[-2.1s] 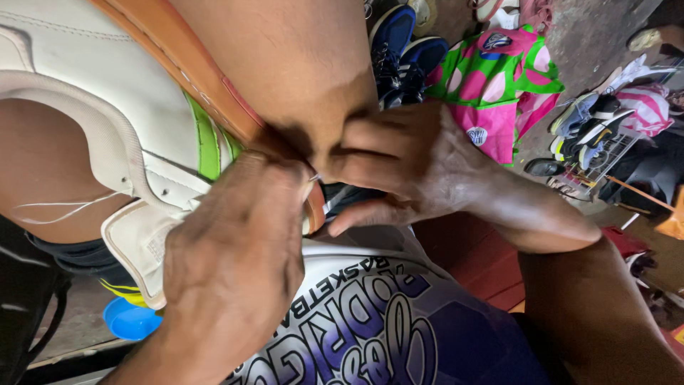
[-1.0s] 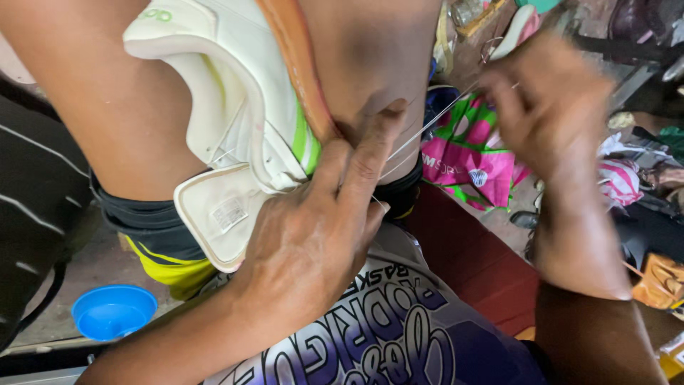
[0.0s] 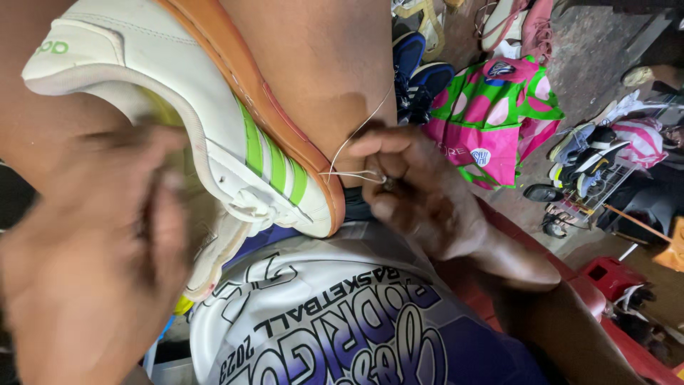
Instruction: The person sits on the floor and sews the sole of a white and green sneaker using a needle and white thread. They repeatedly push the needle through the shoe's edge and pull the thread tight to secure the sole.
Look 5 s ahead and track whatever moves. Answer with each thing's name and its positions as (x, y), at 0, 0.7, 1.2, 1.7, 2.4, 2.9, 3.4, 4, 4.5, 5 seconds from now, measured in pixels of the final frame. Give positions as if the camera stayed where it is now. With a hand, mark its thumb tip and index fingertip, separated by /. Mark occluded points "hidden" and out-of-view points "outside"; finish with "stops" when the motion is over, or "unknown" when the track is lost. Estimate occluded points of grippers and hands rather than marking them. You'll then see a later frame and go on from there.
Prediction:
white and green sneaker: (208, 123) (196, 127) (202, 116) (211, 114) (211, 106) (211, 112) (215, 119) (212, 107) (213, 106) (222, 98)
sewing awl needle: (378, 180) (349, 184) (349, 184) hidden hidden (321, 127) (462, 69) (337, 173) (333, 173) (335, 167)
white thread: (351, 155) (72, 173) (55, 162) (65, 163) (65, 159) (103, 178) (362, 148) (105, 165) stops
left hand: (206, 190)/(191, 171) (154, 226)/(136, 211) (232, 194)/(210, 163) (234, 200)/(241, 178) (244, 207)/(229, 202) (252, 219)/(261, 188) (295, 217)/(271, 187) (289, 205)/(279, 185) (289, 206)/(279, 189) (305, 200)/(285, 181)
right hand: (373, 201)/(360, 141) (302, 214)/(314, 161) (308, 215)/(315, 153) (337, 229)/(328, 127) (354, 170)/(359, 187) (282, 144)/(306, 160) (466, 93)/(431, 107) (372, 176)/(347, 161) (370, 176)/(342, 159) (385, 180)/(346, 155)

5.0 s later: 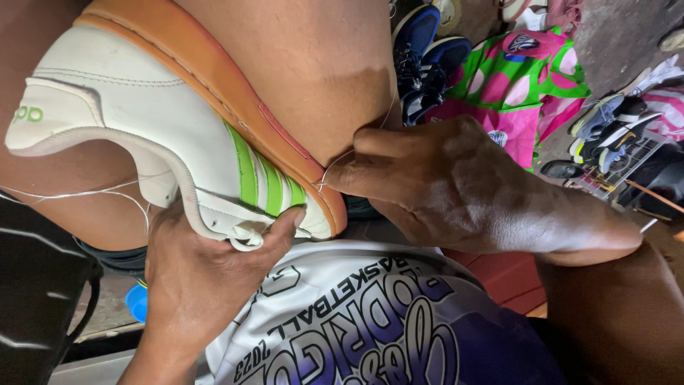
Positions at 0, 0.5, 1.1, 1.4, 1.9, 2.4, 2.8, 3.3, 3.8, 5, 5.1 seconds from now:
white and green sneaker: (192, 126) (189, 134) (186, 138) (188, 133) (186, 136) (191, 151) (224, 148) (202, 152) (203, 148) (192, 140) (193, 136)
sewing awl needle: (323, 185) (317, 183) (311, 186) (307, 183) (301, 183) (310, 191) (315, 187) (314, 192) (318, 194) (335, 180) (348, 167)
white thread: (91, 194) (91, 194) (91, 194) (91, 194) (91, 194) (67, 204) (47, 221) (113, 271) (111, 216) (103, 211) (106, 211)
left hand: (295, 219)/(272, 200) (291, 223)/(279, 206) (287, 215)/(273, 202) (289, 217)/(278, 212) (286, 212)/(275, 204) (91, 274)/(116, 292) (199, 252)/(191, 225) (79, 252)/(119, 259) (247, 229)/(249, 199) (240, 233)/(253, 206) (234, 235)/(250, 209)
right hand: (378, 196)/(333, 173) (368, 201)/(328, 176) (345, 195)/(326, 182) (345, 203)/(330, 183) (335, 204)/(313, 180) (325, 199)/(330, 194) (325, 193)/(323, 182) (323, 198)/(329, 188) (329, 201)/(338, 191) (333, 212)/(385, 170) (337, 198)/(406, 159)

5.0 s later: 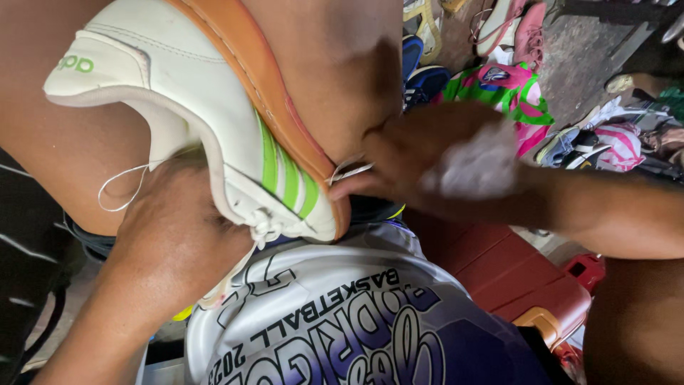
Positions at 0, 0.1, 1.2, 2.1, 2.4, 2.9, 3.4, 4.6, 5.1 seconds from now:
white and green sneaker: (219, 123) (221, 119) (247, 96) (206, 122) (200, 111) (224, 102) (210, 106) (223, 110) (210, 106)
sewing awl needle: (356, 171) (370, 159) (379, 180) (424, 94) (409, 116) (385, 153) (360, 190) (354, 186) (352, 189)
white thread: (120, 189) (124, 189) (367, 174) (386, 141) (454, 80) (392, 94) (353, 117) (359, 122) (359, 120)
left hand: (258, 219)/(273, 193) (252, 221)/(270, 196) (353, 192)/(350, 178) (363, 230)/(362, 121) (362, 230)/(348, 116) (379, 223)/(398, 121) (231, 215)/(203, 174) (238, 209)/(225, 189) (227, 214)/(231, 177)
right hand: (352, 203)/(405, 164) (357, 188)/(426, 153) (367, 192)/(376, 155) (438, 103)/(439, 96) (615, 14)/outside (383, 190)/(363, 157) (322, 239)/(320, 148) (311, 217)/(316, 157) (337, 223)/(332, 136)

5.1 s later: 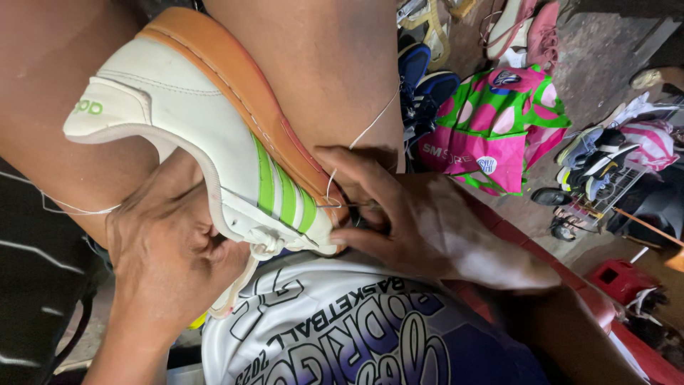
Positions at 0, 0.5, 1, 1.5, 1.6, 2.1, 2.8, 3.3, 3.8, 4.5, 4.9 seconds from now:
white and green sneaker: (219, 137) (219, 135) (214, 138) (235, 154) (247, 167) (276, 161) (248, 155) (247, 159) (239, 153) (223, 138) (225, 139)
sewing awl needle: (355, 206) (358, 209) (402, 181) (334, 199) (343, 201) (357, 181) (588, 149) (567, 90) (530, 106) (330, 202) (327, 201)
white thread: (358, 141) (375, 145) (364, 193) (326, 125) (332, 134) (349, 121) (471, 183) (442, 143) (381, 185) (128, 200) (128, 200)
left hand: (238, 235)/(240, 202) (239, 219)/(237, 211) (248, 235)/(244, 202) (276, 237)/(277, 215) (288, 246)/(289, 220) (294, 267)/(295, 191) (301, 229)/(297, 222) (298, 230)/(292, 222) (286, 229)/(282, 215) (285, 225)/(278, 216) (285, 223)/(279, 214)
right hand: (342, 239)/(333, 157) (346, 229)/(349, 188) (378, 195)/(385, 201) (302, 220)/(320, 222) (302, 217)/(324, 218) (321, 190)/(337, 200) (631, 110)/(611, 122) (592, 54)/(581, 78) (569, 77)/(526, 87) (376, 209)/(343, 191) (372, 212)/(338, 190)

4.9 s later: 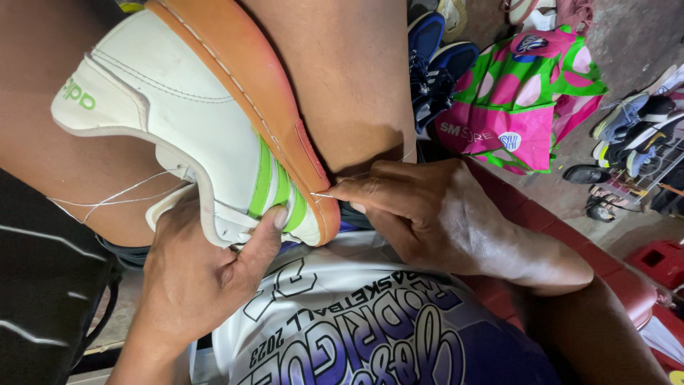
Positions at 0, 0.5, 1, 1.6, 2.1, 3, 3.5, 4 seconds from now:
white and green sneaker: (212, 128) (215, 132) (209, 130) (217, 119) (243, 139) (230, 144) (239, 137) (257, 140)
sewing awl needle: (323, 195) (316, 191) (303, 186) (312, 187) (320, 188) (334, 182) (359, 176) (381, 177)
white thread: (112, 199) (112, 199) (112, 199) (112, 199) (43, 212) (32, 224) (73, 212) (77, 209)
left hand: (278, 218)/(272, 208) (281, 216)/(279, 202) (286, 214)/(268, 192) (286, 202)/(274, 183) (87, 282)/(62, 255) (162, 244)/(163, 200) (200, 229)/(202, 211) (181, 249)/(189, 214)
right hand: (372, 206)/(333, 183) (358, 203)/(319, 179) (340, 203)/(311, 191) (332, 202)/(310, 172) (319, 196)/(326, 187) (341, 191)/(336, 181) (344, 186)/(342, 179) (356, 183)/(354, 177)

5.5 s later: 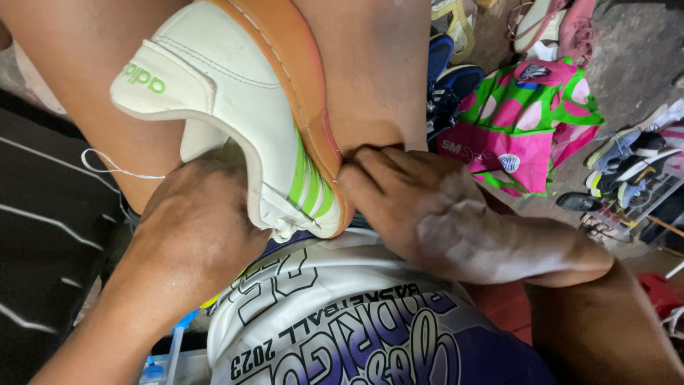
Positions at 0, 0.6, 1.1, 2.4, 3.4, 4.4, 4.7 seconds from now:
white and green sneaker: (256, 123) (414, 98) (297, 127) (277, 121) (237, 126) (242, 114) (266, 122)
sewing awl needle: (337, 182) (410, 159) (456, 145) (476, 205) hidden (372, 199) (371, 204)
white thread: (112, 168) (260, 93) (408, 162) (412, 214) (382, 163) (353, 191) (358, 192)
left hand: (272, 213)/(267, 197) (395, 174)/(414, 162) (290, 184)/(305, 146) (375, 229)/(425, 154) (373, 236)/(370, 129) (276, 225)/(268, 186) (265, 220)/(268, 182)
right hand: (343, 213)/(353, 179) (452, 194)/(461, 177) (456, 151)/(494, 151) (446, 223)/(450, 217) (479, 158)/(472, 116) (320, 230)/(338, 159) (322, 229)/(335, 165)

